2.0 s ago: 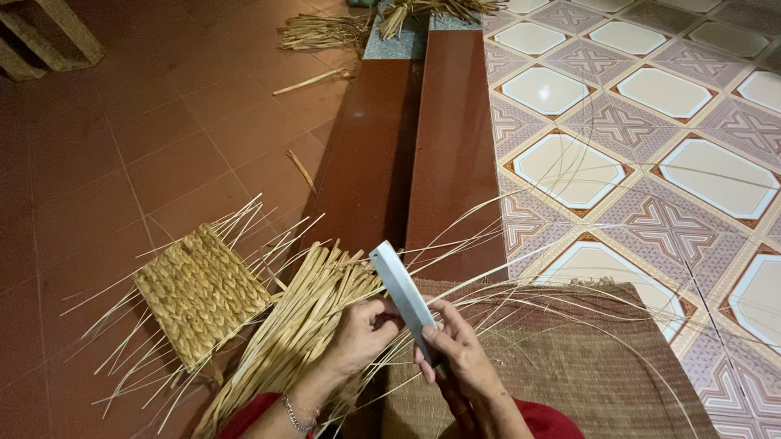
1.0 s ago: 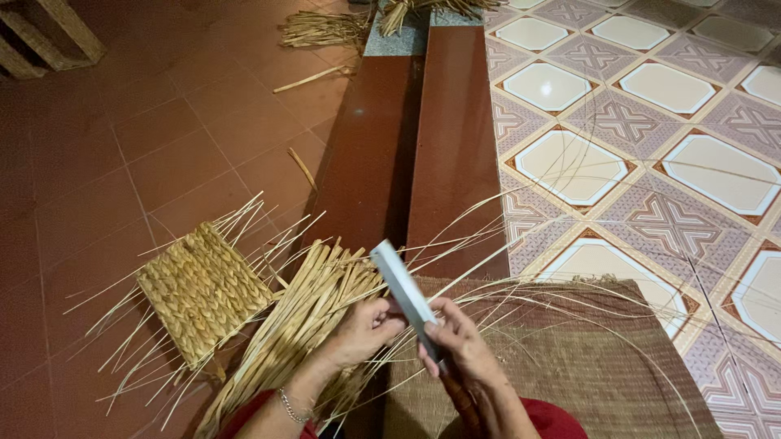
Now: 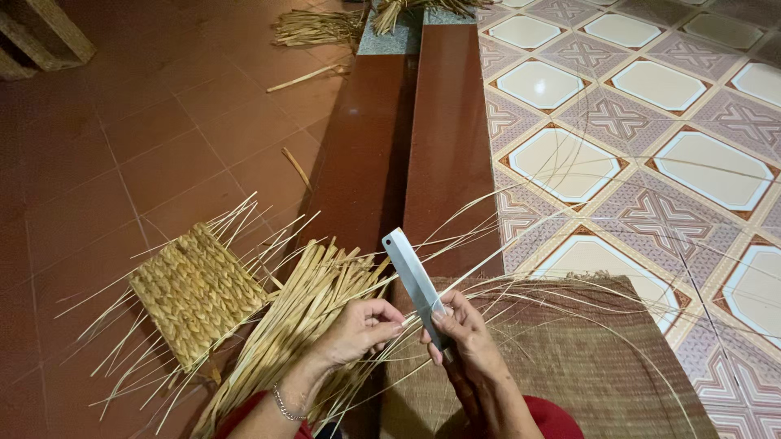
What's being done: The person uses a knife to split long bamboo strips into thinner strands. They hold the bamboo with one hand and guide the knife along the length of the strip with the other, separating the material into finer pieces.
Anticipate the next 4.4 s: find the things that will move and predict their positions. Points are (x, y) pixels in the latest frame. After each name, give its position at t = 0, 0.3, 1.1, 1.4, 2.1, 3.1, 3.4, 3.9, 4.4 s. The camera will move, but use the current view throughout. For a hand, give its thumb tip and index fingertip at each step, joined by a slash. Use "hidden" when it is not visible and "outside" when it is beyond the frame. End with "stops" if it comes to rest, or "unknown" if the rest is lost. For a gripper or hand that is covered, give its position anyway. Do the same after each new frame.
steel knife with wooden handle: (431, 311) (434, 309) (457, 300) (455, 300) (423, 310) (440, 304) (417, 311) (431, 306) (446, 301)
long thin bamboo strip: (483, 262) (486, 262) (491, 276) (481, 280) (467, 283) (421, 294) (403, 305) stops
left hand: (399, 330)/(402, 326) (386, 333)/(390, 330) (337, 330)/(339, 331) (317, 321)/(318, 324) (386, 313)/(387, 319) (329, 311)/(329, 317) (378, 317)/(381, 317) (368, 319)/(368, 322) (338, 316)/(334, 325)
right hand: (437, 308)/(431, 305) (439, 305)/(434, 298) (460, 294)/(457, 288) (458, 293)/(457, 289) (426, 306)/(424, 302) (445, 298)/(443, 295) (420, 310)/(419, 306) (435, 302)/(436, 299) (450, 296)/(448, 295)

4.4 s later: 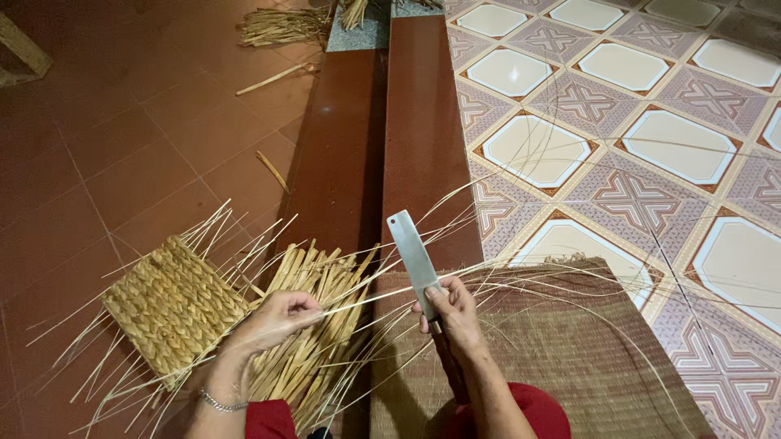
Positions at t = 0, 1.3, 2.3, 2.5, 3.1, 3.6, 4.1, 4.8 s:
steel knife with wooden handle: (428, 293) (419, 297) (402, 311) (401, 311) (424, 296) (498, 315) (399, 311) (414, 301)
long thin bamboo strip: (384, 296) (373, 301) (380, 316) (381, 318) (387, 294) (387, 267) (372, 311) (377, 308)
left hand: (321, 316)/(318, 326) (320, 322)/(324, 327) (372, 312)/(373, 313) (367, 308)/(369, 307) (369, 308)/(370, 310) (348, 300)/(352, 302) (358, 321)/(361, 321) (351, 321)/(353, 323)
right hand: (432, 287)/(430, 286) (421, 294)/(417, 283) (400, 313)/(410, 280) (400, 316)/(408, 283) (421, 298)/(425, 269) (508, 267)/(495, 262) (404, 312)/(399, 299) (419, 302)/(417, 292)

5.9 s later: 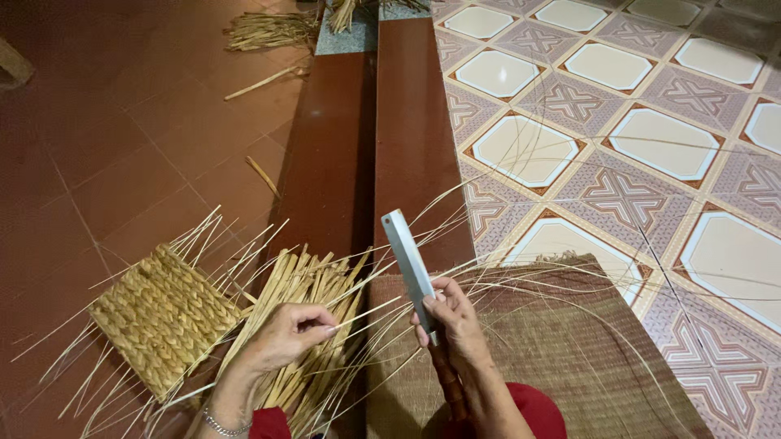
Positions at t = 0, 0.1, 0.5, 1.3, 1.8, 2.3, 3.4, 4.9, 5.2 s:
steel knife with wooden handle: (421, 294) (427, 293) (433, 290) (376, 296) (387, 291) (382, 282) (378, 320) (405, 303) (419, 296)
long thin bamboo strip: (372, 310) (374, 308) (362, 311) (352, 313) (356, 313) (355, 317) (362, 327) (369, 320) (369, 317)
left hand: (330, 334)/(335, 335) (321, 335)/(324, 339) (272, 354)/(274, 361) (336, 323)/(339, 324) (337, 331)/(341, 333) (335, 330)/(336, 332) (352, 335)/(354, 338) (349, 334)/(352, 339) (334, 339)/(336, 343)
right hand: (429, 297)/(424, 288) (434, 295)/(430, 286) (440, 290)/(436, 278) (386, 310)/(388, 294) (394, 306)/(391, 292) (393, 302)/(392, 293) (384, 325)/(381, 311) (408, 307)/(408, 295) (424, 300)/(423, 285)

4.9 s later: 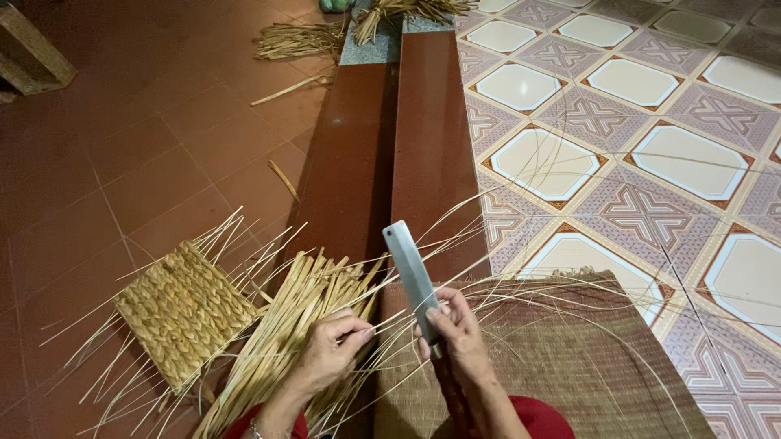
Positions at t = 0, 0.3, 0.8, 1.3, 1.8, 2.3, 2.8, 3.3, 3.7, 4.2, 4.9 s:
steel knife with wooden handle: (425, 305) (439, 299) (426, 305) (435, 300) (470, 291) (569, 285) (415, 312) (426, 303) (598, 309) (421, 308) (599, 302)
long thin bamboo strip: (388, 321) (388, 317) (394, 321) (395, 319) (396, 312) (357, 303) (374, 313) (383, 312) (371, 306) (376, 288) (331, 290)
left hand: (367, 334)/(370, 338) (353, 337)/(354, 342) (357, 345)/(365, 327) (364, 340)/(374, 340) (328, 340)/(339, 339) (325, 322)/(335, 320) (357, 328)/(370, 329) (360, 332)/(372, 334) (353, 322)/(361, 323) (362, 311)/(371, 313) (287, 313)/(292, 308)
right hand: (428, 310)/(428, 298) (443, 303)/(443, 288) (430, 309)/(429, 296) (440, 307)/(440, 293) (478, 297)/(478, 282) (562, 284)/(562, 266) (421, 320)/(431, 273) (430, 311)/(438, 275) (597, 306)/(631, 288) (422, 316)/(416, 281) (604, 292)/(602, 273)

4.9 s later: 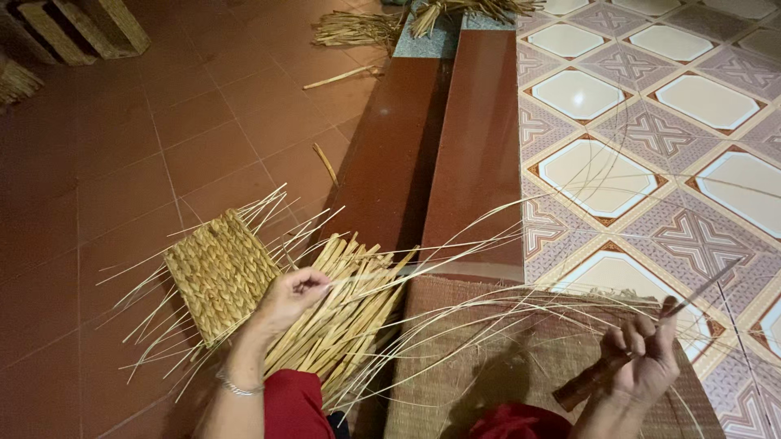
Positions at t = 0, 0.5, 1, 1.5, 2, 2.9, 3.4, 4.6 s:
steel knife with wooden handle: (653, 329) (432, 304) (591, 262) (424, 297) (487, 278) (421, 308) (412, 322) (455, 302)
long thin bamboo strip: (372, 274) (409, 292) (465, 281) (463, 278) (504, 270) (478, 275) (486, 270) (507, 272)
left hand: (329, 290)/(334, 286) (398, 299)/(405, 296) (357, 305)/(362, 309) (401, 308)/(401, 309) (383, 325)/(385, 326) (397, 317)/(401, 316) (404, 321)/(411, 314) (396, 327)/(397, 328)
right hand: (662, 319)/(661, 299) (438, 310)/(429, 283) (587, 285)/(583, 257) (431, 313)/(422, 297) (490, 294)/(485, 272) (427, 322)/(423, 305) (421, 330)/(420, 317) (460, 312)/(456, 302)

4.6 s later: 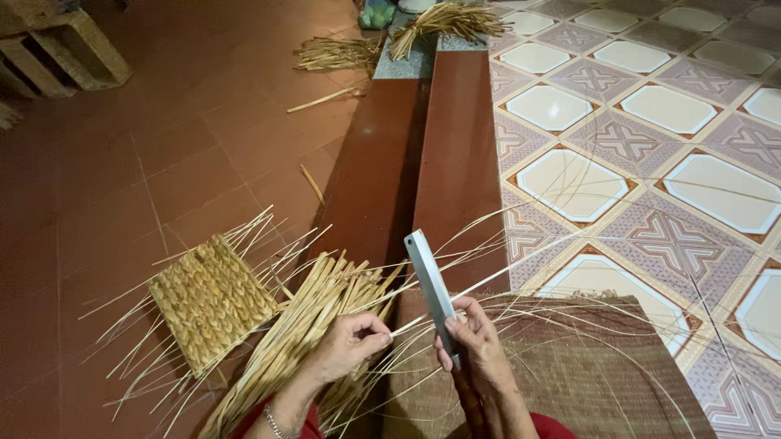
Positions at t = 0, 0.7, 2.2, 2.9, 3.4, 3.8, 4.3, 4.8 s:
steel knife with wooden handle: (442, 311) (403, 337) (449, 308) (445, 312) (425, 318) (440, 308) (428, 304) (430, 299)
long thin bamboo strip: (491, 278) (474, 277) (491, 277) (492, 283) (481, 283) (481, 289) (465, 288) (471, 289)
left hand: (387, 340)/(387, 341) (392, 337)/(397, 336) (384, 342)/(384, 346) (360, 339)/(361, 343) (381, 336)/(385, 339) (366, 330)/(373, 330) (373, 324)/(369, 330) (377, 324)/(375, 328)
right hand: (448, 320)/(444, 311) (410, 342)/(404, 326) (453, 314)/(449, 306) (448, 314)/(445, 308) (429, 322)/(427, 316) (446, 315)/(442, 305) (436, 310)/(434, 306) (436, 311)/(435, 305)

